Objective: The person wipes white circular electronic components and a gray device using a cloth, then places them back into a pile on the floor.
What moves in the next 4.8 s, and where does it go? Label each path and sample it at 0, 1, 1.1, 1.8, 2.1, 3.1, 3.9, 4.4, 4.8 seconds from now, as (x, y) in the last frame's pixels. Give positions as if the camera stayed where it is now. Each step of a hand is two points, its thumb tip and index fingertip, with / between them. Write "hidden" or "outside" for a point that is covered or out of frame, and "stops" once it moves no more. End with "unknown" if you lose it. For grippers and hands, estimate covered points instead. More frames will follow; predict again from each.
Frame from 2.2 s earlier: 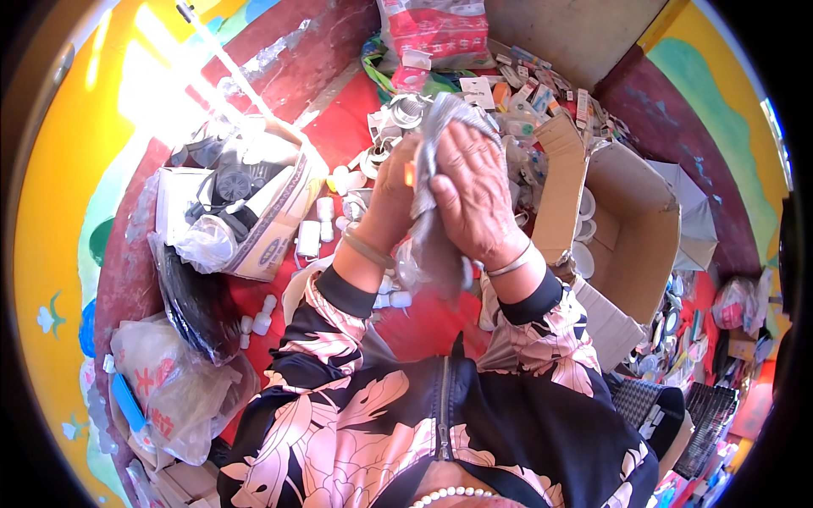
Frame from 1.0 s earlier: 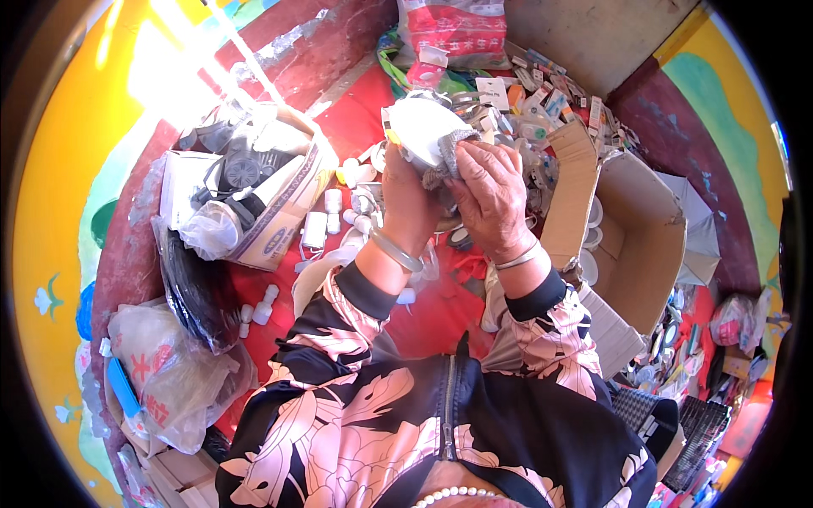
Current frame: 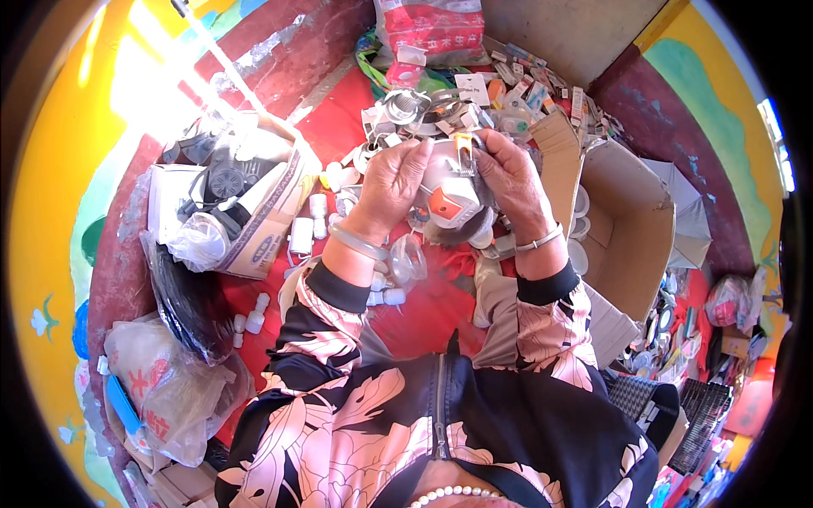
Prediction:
white round LED downlight with orange clips: (448, 188) (406, 146) (410, 143) (442, 188) (468, 131) (421, 132) (441, 145) (455, 213) (441, 175)
gray cloth: (462, 226) (423, 201) (422, 202) (475, 228) (452, 198) (492, 147) (464, 189) (504, 223) (482, 201)
left hand: (425, 144)/(436, 157) (346, 128)/(386, 121) (347, 126)/(387, 119) (419, 134)/(429, 153) (390, 126)/(397, 129) (380, 125)/(403, 111) (400, 122)/(426, 112) (452, 176)/(463, 181) (413, 141)/(433, 143)
right hand: (471, 152)/(462, 140) (441, 173)/(425, 163) (442, 174)/(425, 162) (474, 158)/(465, 153) (506, 141)/(492, 133) (524, 133)/(503, 119) (487, 151)/(475, 140) (480, 183)/(466, 171) (482, 160)/(463, 149)

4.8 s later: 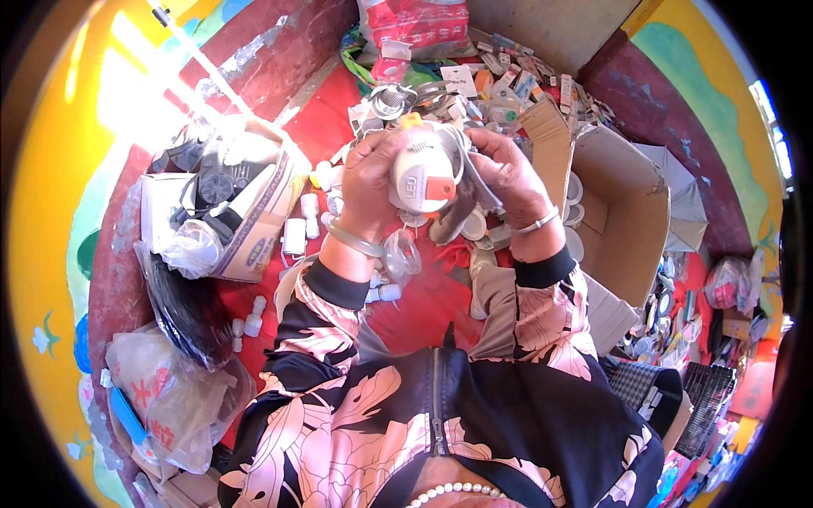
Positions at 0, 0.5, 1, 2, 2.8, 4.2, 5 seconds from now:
white round LED downlight with orange clips: (426, 169) (384, 141) (429, 153) (415, 137) (363, 112) (421, 146) (445, 154)
gray cloth: (469, 193) (412, 188) (503, 145) (437, 183) (459, 177) (474, 133) (468, 153)
left hand: (395, 136)/(416, 137) (338, 125)/(361, 111) (385, 128)/(404, 118) (373, 126)/(404, 113) (325, 122)/(358, 98) (423, 146)/(440, 134) (457, 182)/(468, 148)
right hand: (466, 151)/(447, 142) (428, 159)/(413, 141) (536, 116)/(519, 107) (436, 165)/(451, 150) (471, 134)/(469, 142) (482, 134)/(482, 113) (470, 156)/(474, 117)

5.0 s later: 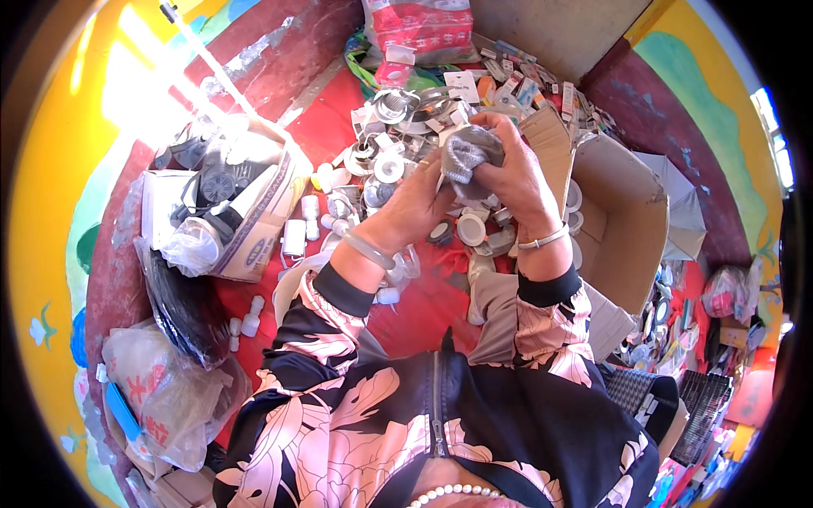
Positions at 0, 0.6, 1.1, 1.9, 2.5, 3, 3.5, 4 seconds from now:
white round LED downlight with orange clips: (447, 159) (445, 160) (447, 167) (443, 156) (441, 178) (435, 181) (434, 188) (421, 171)
gray cloth: (470, 159) (469, 149) (469, 151) (468, 148) (569, 149) (477, 151) (472, 195) (464, 181)
left hand: (458, 187)/(470, 154) (461, 195)/(470, 159) (464, 197)/(472, 163) (456, 176)/(458, 149) (408, 144)/(434, 142) (414, 147)/(435, 147) (419, 153)/(437, 150) (394, 138)/(417, 131)
right hand: (472, 162)/(476, 123) (468, 155)/(478, 124) (472, 156)/(477, 129) (478, 145)/(480, 119) (589, 127)/(584, 111) (469, 164)/(468, 139) (461, 163)/(453, 150) (463, 157)/(454, 138)

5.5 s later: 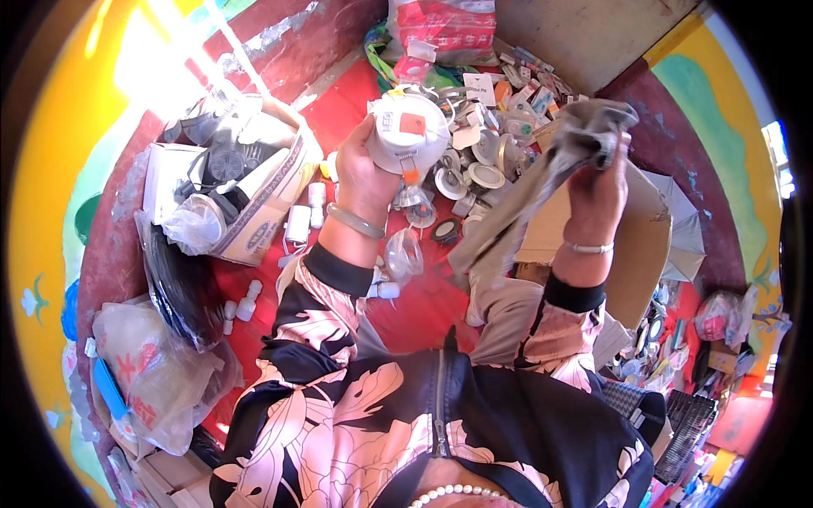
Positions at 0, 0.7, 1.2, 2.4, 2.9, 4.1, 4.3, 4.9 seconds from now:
white round LED downlight with orange clips: (406, 132) (401, 120) (418, 121) (467, 128) (402, 134) (446, 204) (435, 178) (390, 134)
gray cloth: (553, 165) (491, 180) (461, 171) (498, 171) (505, 160) (469, 172) (467, 192) (502, 153)
left hand: (378, 123)/(391, 109) (353, 112)/(381, 90) (358, 103)/(405, 88) (415, 114)/(450, 106) (341, 109)/(394, 103) (428, 118)/(452, 159) (388, 106)/(433, 134) (324, 122)/(369, 112)
right hand: (621, 136)/(596, 118) (549, 147)/(532, 132) (460, 167)/(451, 147) (499, 143)/(502, 125) (546, 135)/(527, 121) (461, 179)/(448, 165) (469, 167)/(452, 164) (552, 138)/(523, 122)

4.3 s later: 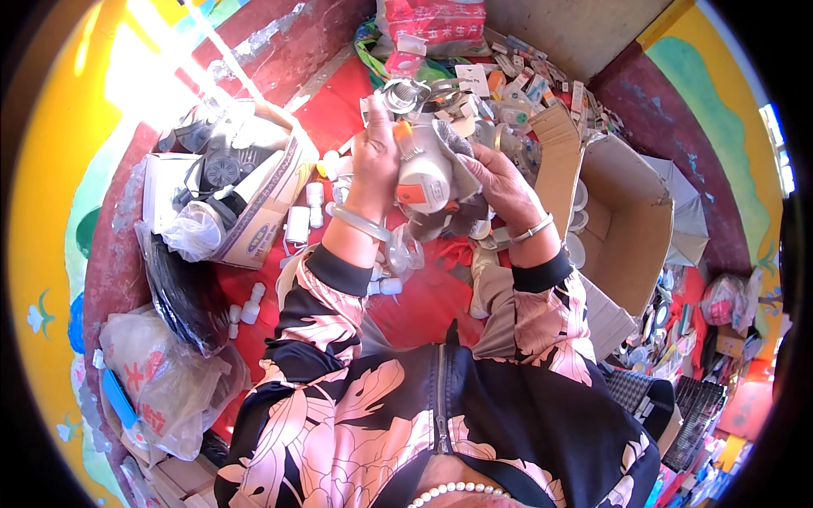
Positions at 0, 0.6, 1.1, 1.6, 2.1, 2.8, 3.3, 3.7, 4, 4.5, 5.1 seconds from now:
white round LED downlight with orange clips: (423, 171) (377, 130) (415, 140) (445, 124) (418, 114) (467, 150) (464, 206) (468, 197) (453, 163) (459, 158) (462, 171)
gray cloth: (457, 184) (492, 142) (472, 137) (467, 170) (509, 137) (524, 132) (479, 166) (488, 144) (524, 147) (510, 147) (478, 140)
left hand: (371, 103)/(419, 128) (310, 123)/(355, 109) (349, 129)/(394, 117) (425, 129)/(439, 106) (377, 106)/(423, 94) (456, 149)/(471, 137) (460, 186)/(469, 191) (463, 173)/(471, 184) (440, 150)/(457, 152) (458, 167)/(470, 155) (474, 192)/(478, 180)
right hand: (457, 158)/(441, 156) (541, 123)/(511, 109) (460, 142)/(466, 122) (494, 138)/(493, 122) (541, 123)/(534, 109) (542, 123)/(533, 106) (475, 167)/(469, 147) (498, 128)/(488, 123) (554, 121)/(541, 109) (529, 133)/(517, 129) (474, 148)/(468, 146)

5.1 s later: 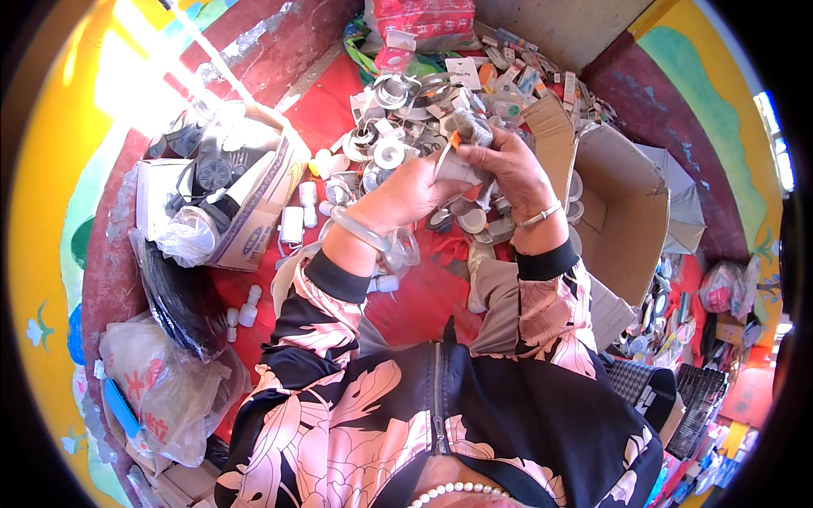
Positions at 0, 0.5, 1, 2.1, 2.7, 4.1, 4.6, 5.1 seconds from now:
white round LED downlight with orange clips: (456, 165) (441, 143) (445, 134) (436, 123) (442, 136) (442, 139) (448, 144) (461, 154)
gray cloth: (471, 133) (490, 138) (460, 131) (496, 116) (473, 120) (481, 127) (519, 119) (495, 156)
left hand: (468, 186)/(472, 174) (445, 150)/(450, 142) (460, 161)/(453, 142) (435, 126)/(447, 116) (469, 155)/(433, 104) (455, 162)/(431, 100) (473, 209)/(420, 92) (485, 217)/(448, 92)
right hand: (467, 142)/(461, 140) (501, 144)/(489, 130) (460, 168)/(457, 158) (504, 130)/(489, 109) (474, 135)/(473, 112) (479, 133)/(477, 115) (551, 112)/(526, 94) (482, 131)/(459, 120)

